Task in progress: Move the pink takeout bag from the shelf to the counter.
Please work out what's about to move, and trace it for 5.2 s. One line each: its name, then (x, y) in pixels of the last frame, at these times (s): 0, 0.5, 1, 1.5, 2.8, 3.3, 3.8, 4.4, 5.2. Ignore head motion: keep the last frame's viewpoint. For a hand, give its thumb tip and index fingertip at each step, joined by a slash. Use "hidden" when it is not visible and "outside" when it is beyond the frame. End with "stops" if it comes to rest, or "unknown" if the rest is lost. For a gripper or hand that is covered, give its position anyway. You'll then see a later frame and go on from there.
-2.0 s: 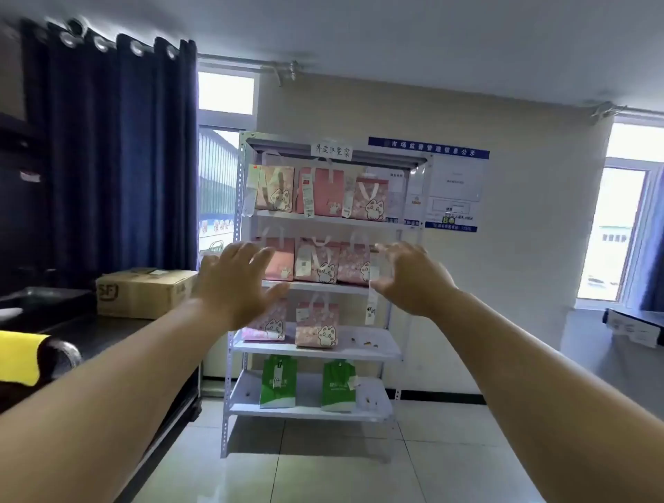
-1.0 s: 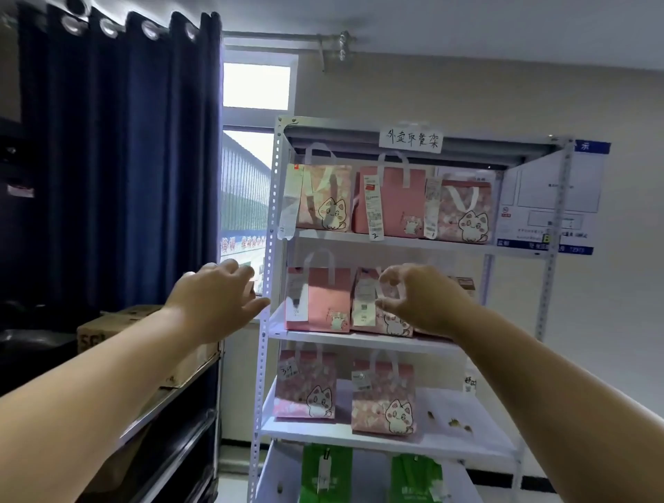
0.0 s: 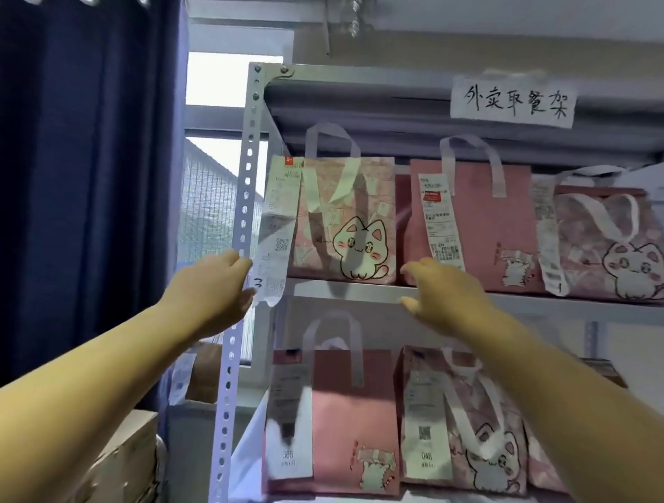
left hand: (259, 283)/(250, 264) (270, 249)/(257, 238) (267, 251)/(261, 241) (285, 243)/(277, 233) (417, 264)/(398, 251) (411, 259)/(398, 249) (484, 269)/(471, 268) (549, 271)/(538, 263) (542, 263)/(527, 259)
right hand: (397, 294)/(399, 267) (377, 257)/(395, 243) (388, 258)/(394, 244) (395, 245)/(405, 242) (526, 267)/(532, 256) (525, 260)/(536, 245) (576, 261)/(584, 262) (654, 270)/outside (660, 262)/(661, 252)

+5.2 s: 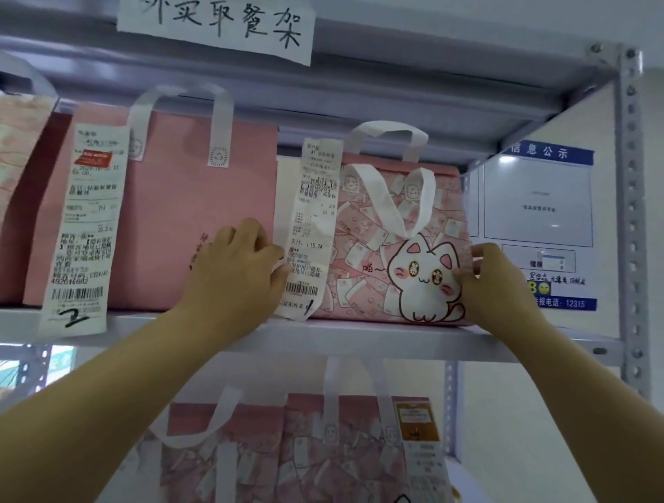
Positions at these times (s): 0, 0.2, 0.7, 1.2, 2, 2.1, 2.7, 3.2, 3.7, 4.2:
left hand: (282, 267)/(267, 261) (279, 270)/(266, 265) (280, 271)/(265, 256) (123, 448)/(102, 445) outside outside outside outside outside outside
right hand: (457, 265)/(464, 251) (454, 263)/(461, 248) (451, 248)/(463, 232) (205, 432)/(221, 398) outside outside outside outside outside outside

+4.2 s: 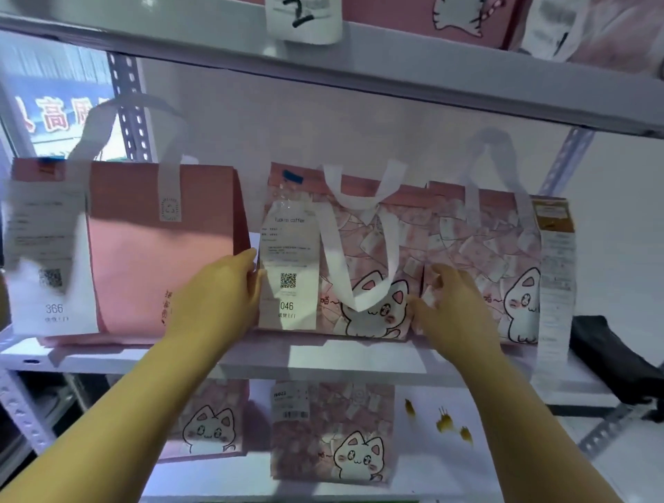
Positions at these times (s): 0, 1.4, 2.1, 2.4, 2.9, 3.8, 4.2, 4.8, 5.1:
pink cat-print bag with long orange-topped receipt: (488, 264) (488, 264) (488, 264) (488, 264) (488, 264) (488, 264) (488, 264) (486, 266) (534, 274)
left hand: (259, 267)/(255, 265) (295, 262)/(289, 264) (434, 297)/(424, 288) (434, 298)/(422, 295) (433, 306)/(419, 305) (431, 345)/(416, 333) (432, 326)/(418, 308) (439, 322)/(435, 313) (469, 335)/(468, 324)
right hand: (409, 294)/(431, 264) (432, 284)/(441, 267) (566, 317)/(578, 304) (566, 319)/(580, 296) (557, 322)/(554, 309) (578, 330)/(582, 312) (567, 313)/(566, 301) (582, 315)/(581, 313) (651, 334)/(661, 342)

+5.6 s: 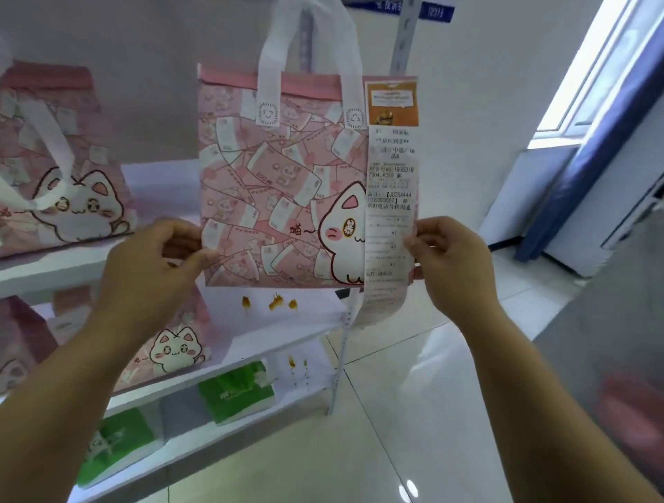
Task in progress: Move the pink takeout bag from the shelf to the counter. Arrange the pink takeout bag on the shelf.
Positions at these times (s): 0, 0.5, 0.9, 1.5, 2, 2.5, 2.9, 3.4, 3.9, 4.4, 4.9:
pink cat-print bag with long orange-topped receipt: (301, 181) (566, 191) outside outside outside outside outside outside outside outside hidden
left hand: (217, 249)/(210, 238) (474, 231)/(471, 223) (605, 210)/(607, 204) outside outside outside outside outside (644, 210)/(633, 211) (547, 283)/(534, 288) outside
right hand: (407, 235)/(408, 233) (663, 259)/outside outside outside outside outside outside outside outside (608, 270)/(601, 264) (422, 434)/(404, 402)

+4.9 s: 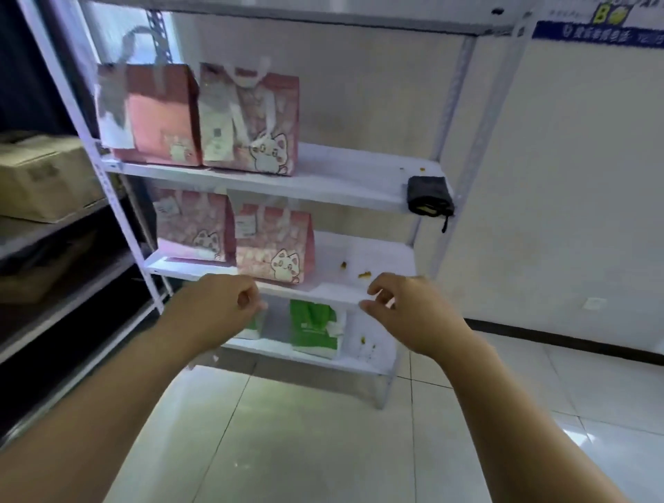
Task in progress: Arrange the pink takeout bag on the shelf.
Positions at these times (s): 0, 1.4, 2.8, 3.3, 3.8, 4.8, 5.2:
left hand: (266, 300)/(254, 306) (120, 225)/(116, 226) (164, 248)/(161, 236) (193, 255)/(194, 252) (235, 261)/(234, 248) (223, 274)/(224, 267) (199, 312)/(201, 309)
right hand: (359, 299)/(364, 289) (167, 223)/(175, 224) (207, 251)/(223, 250) (234, 255)/(237, 253) (291, 262)/(304, 255) (275, 278)/(284, 272) (241, 314)/(248, 311)

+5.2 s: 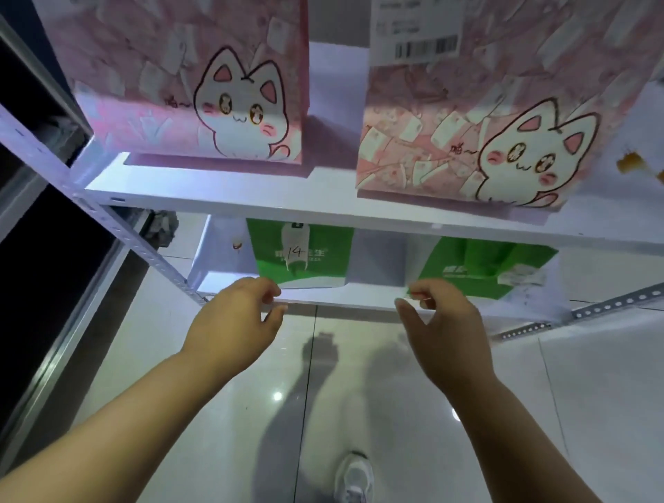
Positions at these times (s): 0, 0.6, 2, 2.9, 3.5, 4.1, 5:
green Mister Pizza bag with barcode label: (482, 267) (482, 267) (482, 267) (477, 278) (470, 274) (510, 290) (510, 290)
left hand: (280, 302)/(279, 291) (271, 303)/(267, 290) (359, 302)/(356, 291) (425, 283)/(426, 269) (420, 285)/(415, 262) (461, 295)/(451, 275) unknown
right hand: (398, 303)/(409, 290) (345, 295)/(353, 284) (424, 307)/(427, 303) (486, 300)/(500, 284) (488, 306)/(508, 295) (558, 320)/(561, 316) unknown

